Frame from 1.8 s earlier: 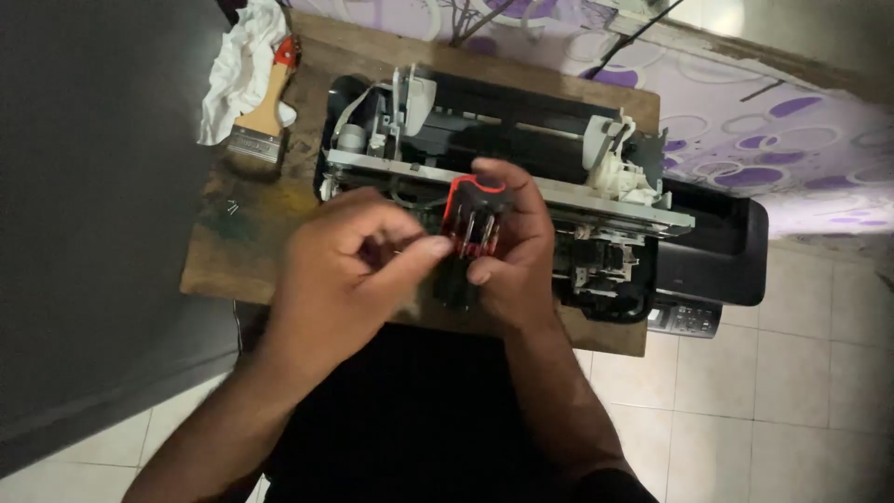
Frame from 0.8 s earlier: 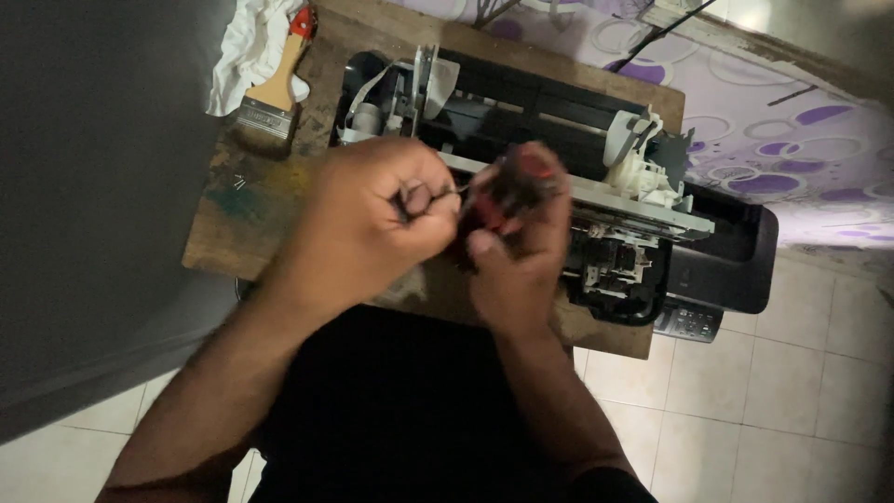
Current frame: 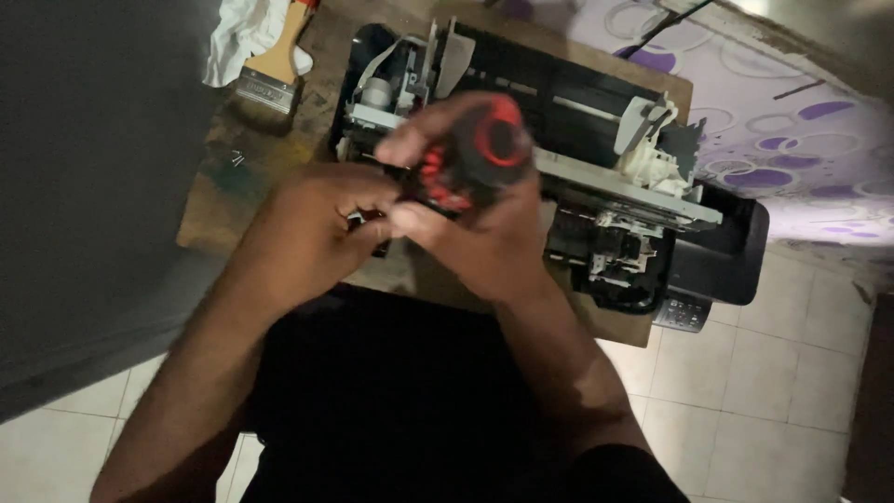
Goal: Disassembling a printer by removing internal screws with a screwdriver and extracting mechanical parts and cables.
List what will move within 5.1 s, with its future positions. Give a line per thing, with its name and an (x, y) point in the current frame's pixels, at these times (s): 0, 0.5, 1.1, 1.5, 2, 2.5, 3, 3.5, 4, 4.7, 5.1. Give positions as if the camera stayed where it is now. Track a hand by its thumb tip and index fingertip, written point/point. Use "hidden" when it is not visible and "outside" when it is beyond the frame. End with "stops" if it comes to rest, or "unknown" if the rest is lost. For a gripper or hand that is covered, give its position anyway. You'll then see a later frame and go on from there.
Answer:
black and red multi-bit screwdriver: (461, 165) (367, 166) (375, 179) (378, 180) (354, 205) (363, 196) (376, 191) (359, 207) (362, 207) (367, 208) (356, 221)
left hand: (402, 232)/(419, 210) (358, 216)/(311, 243) (349, 217)/(326, 235) (348, 215)/(325, 236) (345, 203)/(336, 212) (348, 221)/(345, 212) (359, 218)/(375, 217) (354, 219)/(357, 234) (349, 216)/(348, 243) (361, 213)/(326, 233) (356, 216)/(333, 236)
right hand: (396, 206)/(420, 144) (298, 204)/(305, 179) (320, 204)/(327, 178) (321, 202)/(330, 177) (288, 217)/(278, 193) (302, 216)/(297, 215) (358, 212)/(378, 180) (388, 237)/(315, 163) (329, 170)/(299, 199) (338, 255)/(326, 161) (373, 196)/(310, 181)

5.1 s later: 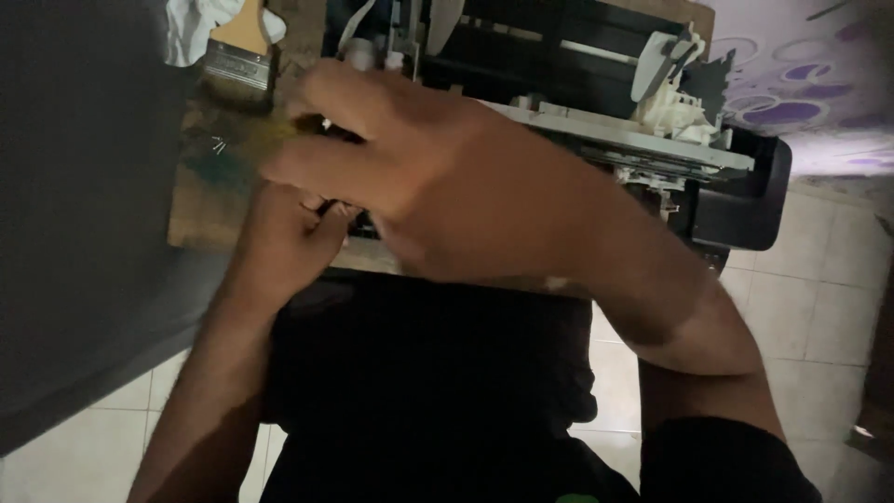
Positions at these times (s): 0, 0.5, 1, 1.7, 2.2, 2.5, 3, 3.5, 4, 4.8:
black and red multi-bit screwdriver: (349, 207) (357, 187) (351, 167) (369, 180) (370, 200) (385, 201) (371, 183) (381, 180) (383, 191) (447, 210)
left hand: (350, 198)/(328, 223) (346, 195)/(330, 228) (329, 210)/(344, 227) (357, 196)/(352, 202) (361, 209)/(355, 213) (346, 200)/(329, 223) (354, 194)/(334, 224) (352, 199)/(356, 201) (365, 200)/(378, 195) (345, 231)/(328, 176)
right hand: (364, 181)/(287, 173) (345, 205)/(294, 141) (312, 195)/(296, 98) (328, 213)/(301, 84) (342, 238)/(311, 138) (389, 231)/(290, 108) (379, 186)/(313, 127) (404, 207)/(351, 139) (382, 226)/(350, 136) (419, 241)/(402, 160)

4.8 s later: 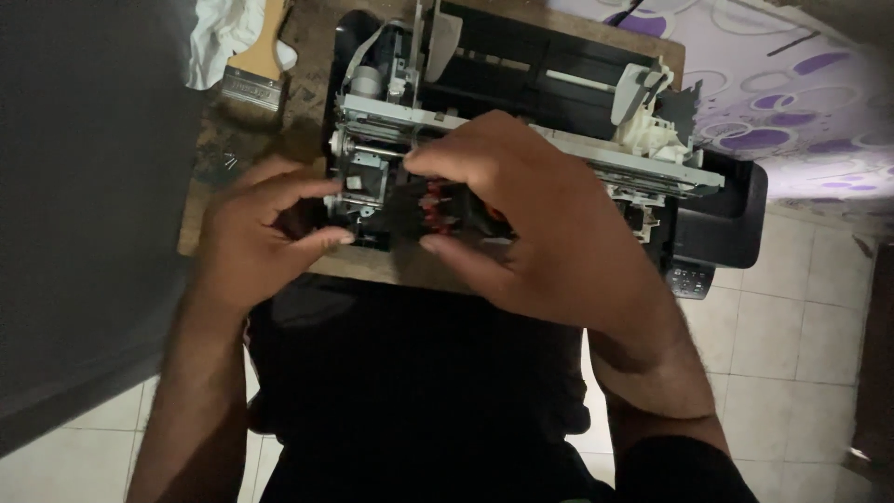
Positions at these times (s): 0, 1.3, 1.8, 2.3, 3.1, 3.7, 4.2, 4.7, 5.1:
black and red multi-bit screwdriver: (450, 210) (471, 206) (516, 211) hidden hidden hidden (254, 79) outside (269, 11)
left hand: (352, 238)/(340, 186) (242, 183)/(230, 163) (302, 195)/(293, 164) (345, 46)/(330, 20) (222, 49)/(207, 35) unknown
right hand: (425, 238)/(413, 166) (452, 227)/(483, 168) (496, 234)/(547, 157) (568, 226)/(519, 168) (349, 268)/(323, 247) (354, 299)/(332, 262) (564, 281)/(575, 284) (596, 256)/(602, 256) (742, 236)/(764, 230)

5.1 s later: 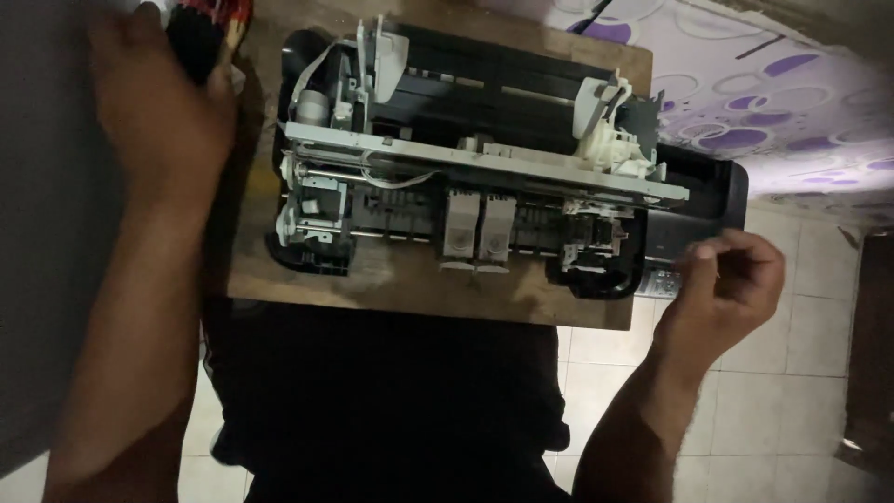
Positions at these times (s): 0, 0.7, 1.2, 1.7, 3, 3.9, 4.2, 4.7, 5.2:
black and red multi-bit screwdriver: (203, 31) (194, 49) stops
opened printer chassis: (469, 165) (479, 156) (483, 172) (479, 178) (515, 225) (443, 190) (428, 187) stops
left hand: (216, 75)/(156, 21) (317, 214)/(292, 197) (318, 215)/(301, 199) (311, 226)/(310, 214) (357, 220)/(348, 197) (347, 243)/(352, 204) (297, 236)/(327, 192) (300, 228)/(326, 192) (302, 229)/(327, 193)
right hand: (701, 248)/(721, 242) (716, 230)/(661, 192) (705, 266)/(654, 225) (700, 281)/(650, 230) (651, 367)/(640, 367) (433, 412)/(444, 406) (409, 420)/(393, 385) (553, 425)/(525, 383) (579, 352)/(584, 342)

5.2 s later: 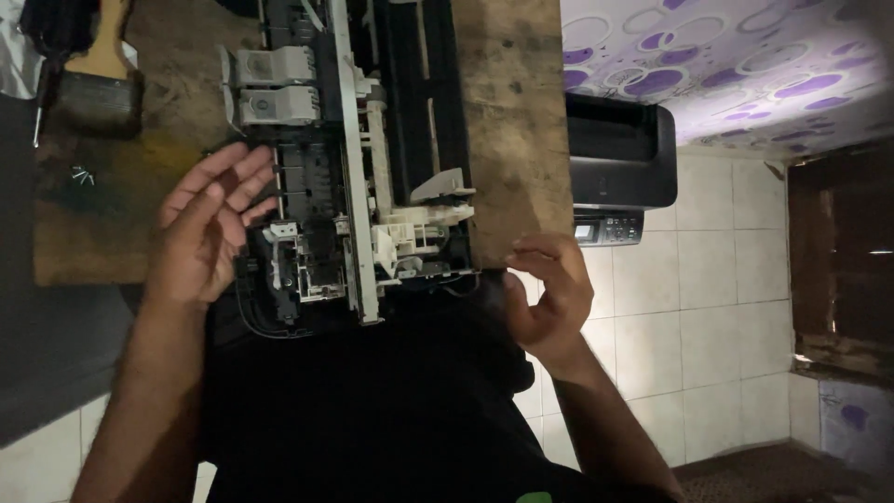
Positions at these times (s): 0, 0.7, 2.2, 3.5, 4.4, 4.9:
opened printer chassis: (356, 140) (355, 144) (359, 151) (462, 152) (421, 99) (420, 88)
left hand: (216, 185)/(241, 149) (217, 183)/(241, 147) (215, 182)/(240, 149) (254, 70)/(280, 55) (228, 162)/(227, 130) (250, 153)/(252, 123)
right hand: (509, 270)/(512, 258) (447, 330)/(439, 279) (477, 232)/(475, 210) (461, 322)/(450, 282) (513, 195)/(509, 189) (505, 189)/(504, 188)

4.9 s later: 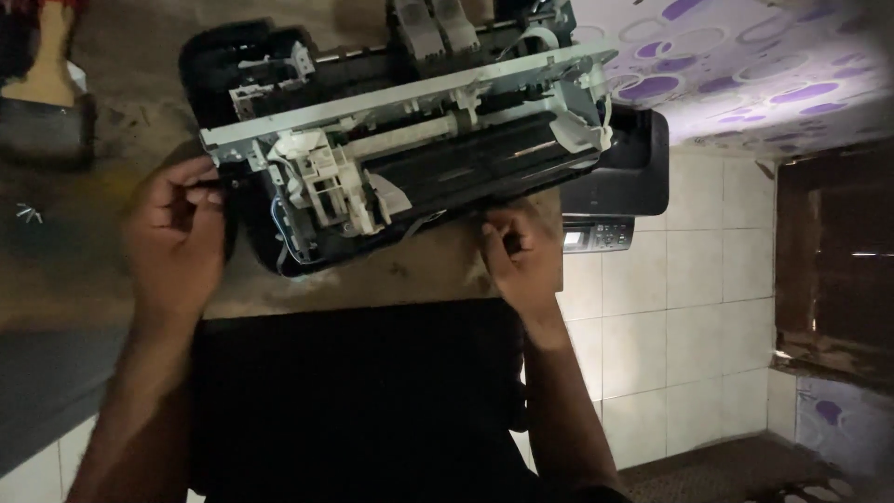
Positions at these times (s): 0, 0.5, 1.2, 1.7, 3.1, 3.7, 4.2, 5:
opened printer chassis: (398, 119) (416, 120) (403, 102) (402, 95) (348, 155) (359, 145) (369, 129) (370, 130)
left hand: (210, 192)/(211, 159) (222, 182)/(220, 149) (202, 128)/(185, 68) (188, 131)/(173, 67) (112, 140)/(110, 97) (126, 131)/(130, 97) (116, 124)/(110, 89) (214, 228)/(207, 213)
right hand: (490, 224)/(489, 222) (558, 216)/(587, 194) (577, 186)/(609, 154) (553, 170)/(599, 131) (574, 234)/(583, 221) (575, 219)/(599, 189) (412, 250)/(417, 221) (403, 227)/(403, 211)

